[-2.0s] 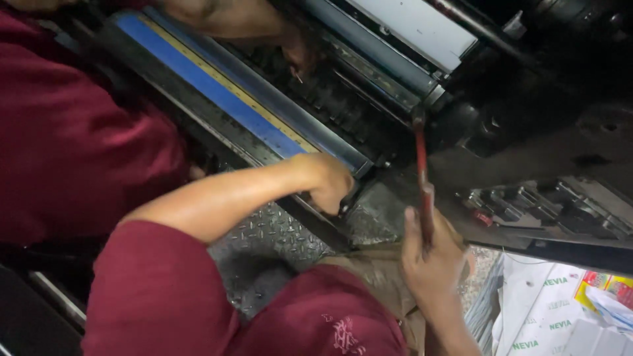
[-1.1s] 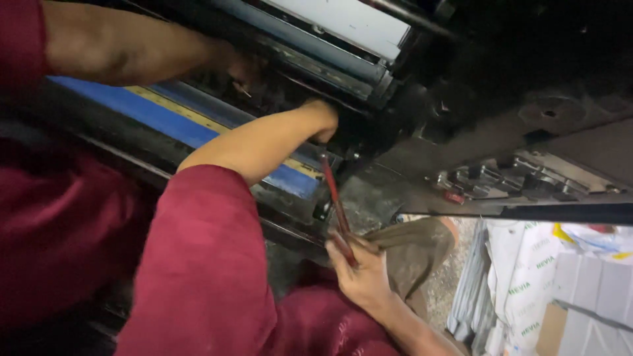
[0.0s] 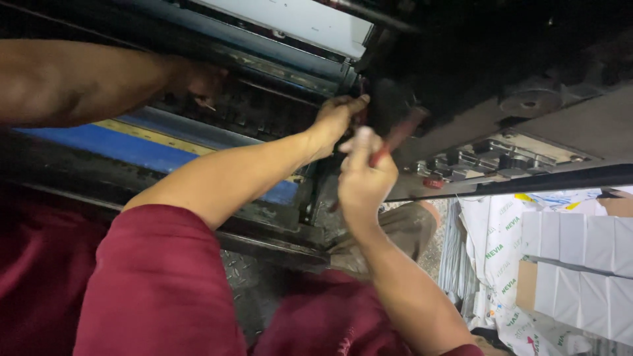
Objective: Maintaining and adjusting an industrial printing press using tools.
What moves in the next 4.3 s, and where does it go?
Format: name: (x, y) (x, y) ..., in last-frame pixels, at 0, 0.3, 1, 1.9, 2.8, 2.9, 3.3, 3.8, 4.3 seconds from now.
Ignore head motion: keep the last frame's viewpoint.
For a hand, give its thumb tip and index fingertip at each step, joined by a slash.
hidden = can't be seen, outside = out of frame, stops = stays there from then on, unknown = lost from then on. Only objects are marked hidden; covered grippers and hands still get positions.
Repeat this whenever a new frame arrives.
red T-handle socket wrench: (376, 156) (356, 155) (355, 163) (337, 152) (343, 188) (348, 178) (340, 178) (361, 176) (353, 174)
left hand: (366, 97)/(362, 112) (364, 90)/(352, 104) (329, 160)/(322, 162) (315, 154)/(313, 168) (356, 122)/(349, 132) (358, 113)/(357, 123) (363, 103)/(351, 117) (332, 93)/(340, 101) (357, 103)/(355, 108)
right hand: (376, 132)/(355, 153) (329, 149)/(348, 131) (399, 169)/(410, 160) (346, 151)/(351, 137) (326, 216)/(344, 185) (329, 197)/(334, 179) (312, 184)/(308, 177) (334, 175)/(324, 168) (320, 174)/(313, 171)

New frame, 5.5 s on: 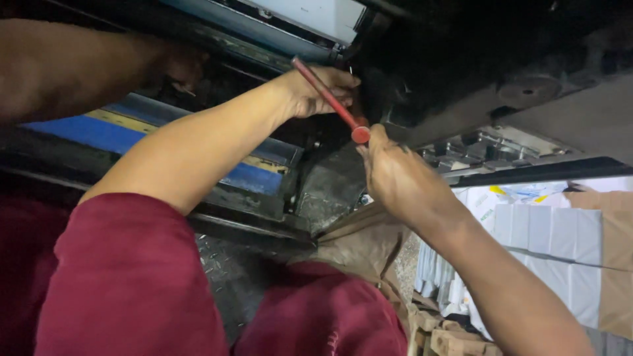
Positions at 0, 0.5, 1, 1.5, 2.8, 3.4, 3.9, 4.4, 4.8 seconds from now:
red T-handle socket wrench: (360, 133) (332, 160) (356, 146) (351, 153) (365, 135) (325, 115) (382, 109) (373, 142) (345, 157)
left hand: (356, 80)/(353, 84) (352, 102)/(342, 100) (355, 85)/(347, 99) (349, 87)/(349, 96) (354, 106)/(350, 122) (344, 85)/(350, 92) (351, 82)/(354, 96) (355, 95)/(349, 103) (353, 102)/(350, 114)
right hand: (361, 153)/(374, 150) (322, 176)/(325, 176) (344, 154)/(335, 155) (353, 170)/(362, 144) (362, 198)/(360, 171) (364, 178)/(339, 140) (342, 155)/(341, 141) (343, 186)/(345, 176) (341, 221)/(314, 185)

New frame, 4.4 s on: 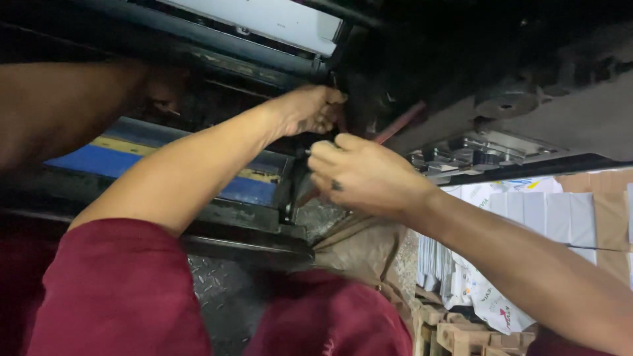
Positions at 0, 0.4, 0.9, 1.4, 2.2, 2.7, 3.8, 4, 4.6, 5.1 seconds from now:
red T-handle socket wrench: (361, 143) (334, 161) (353, 172) (350, 159) (416, 210) (403, 224) (338, 202) (340, 194) (351, 218) (363, 259)
left hand: (342, 97)/(336, 106) (340, 105)/(337, 117) (340, 109)/(342, 127) (340, 107)/(336, 121) (305, 171)/(291, 171) (348, 205)/(363, 217) (319, 150)/(330, 141) (324, 144)/(333, 135) (313, 159)/(327, 155) (308, 221)/(324, 215)
right hand: (332, 190)/(333, 180) (331, 226)/(301, 192) (348, 200)/(332, 171) (344, 191)/(337, 178) (482, 233)/(472, 239) (461, 258)/(450, 236) (340, 252)/(312, 225) (334, 234)/(314, 213) (359, 263)/(317, 238) (375, 287)/(359, 268)

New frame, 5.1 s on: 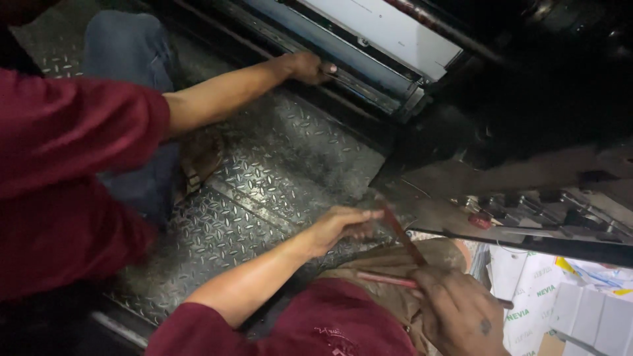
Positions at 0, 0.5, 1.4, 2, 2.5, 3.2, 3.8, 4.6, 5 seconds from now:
red T-handle socket wrench: (420, 267) (426, 288) (418, 283) (410, 276) (398, 260) (365, 268) (375, 247) (350, 224) (350, 229)
left hand: (366, 214)/(380, 215) (363, 221)/(366, 215) (402, 95)/(361, 63) (398, 96)/(360, 69) (382, 95)/(359, 69) (351, 216)/(354, 212) (342, 252)/(356, 247) (350, 239)/(351, 236) (354, 240)/(350, 237)
right hand: (422, 298)/(416, 273) (446, 304)/(450, 295) (430, 297)/(431, 289) (415, 282)/(418, 284) (396, 267)/(399, 264) (370, 282)/(374, 291) (394, 257)/(392, 263) (458, 230)/(497, 241) (460, 248)/(496, 244)

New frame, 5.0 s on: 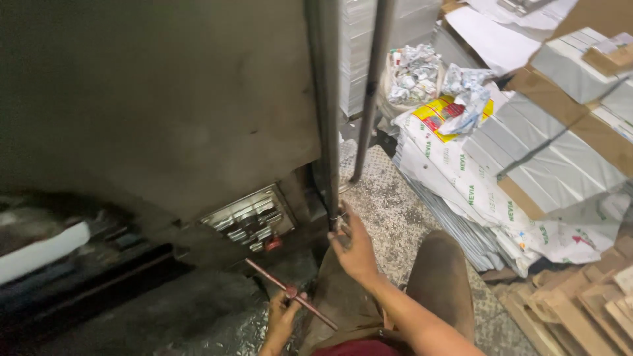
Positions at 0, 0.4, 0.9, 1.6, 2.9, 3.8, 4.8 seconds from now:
red T-handle socket wrench: (292, 294) (302, 288) (291, 310) (293, 273) (308, 271) (327, 291) (365, 278)
left hand: (302, 297)/(300, 298) (306, 292)/(308, 287) (303, 304)/(297, 289) (312, 277)/(308, 267) (321, 277)/(319, 274) (326, 286)/(322, 282) (236, 287)/(226, 278)
right hand: (331, 235)/(346, 204) (305, 301)/(303, 274) (280, 326)/(277, 306) (273, 299)/(272, 276) (281, 301)/(286, 291) (313, 306)/(313, 298) (363, 262)/(366, 287)

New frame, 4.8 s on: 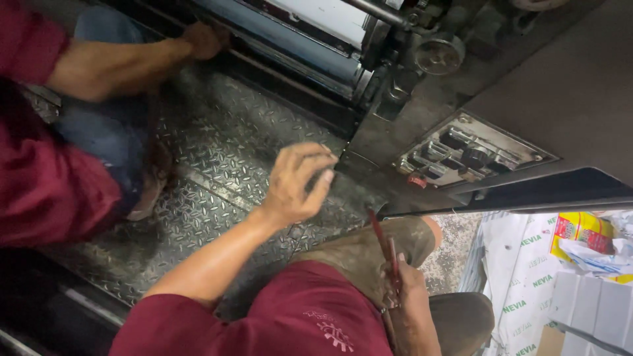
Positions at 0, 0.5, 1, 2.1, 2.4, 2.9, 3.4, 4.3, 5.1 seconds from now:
red T-handle socket wrench: (392, 265) (381, 256) (375, 260) (338, 159) (340, 151) (342, 138) (350, 133) (343, 131) (342, 132)
hinged tread-plate cover with blue-striped underside: (237, 148) (203, 142) (209, 120) (130, 88) stops
left hand: (329, 173)/(332, 159) (330, 97)/(316, 98) (325, 144)/(318, 140) (353, 104)/(359, 108) (356, 98)/(361, 104) (355, 91)/(362, 103) (352, 92)/(361, 92) (344, 92)/(356, 87) (343, 92)/(354, 89)
right hand: (404, 254)/(385, 272) (387, 254)/(378, 249) (379, 258)/(372, 264) (300, 158)/(321, 131) (310, 148)/(317, 129) (320, 135)/(326, 128) (327, 133)/(321, 122) (326, 131)/(317, 115) (323, 130)/(312, 113)

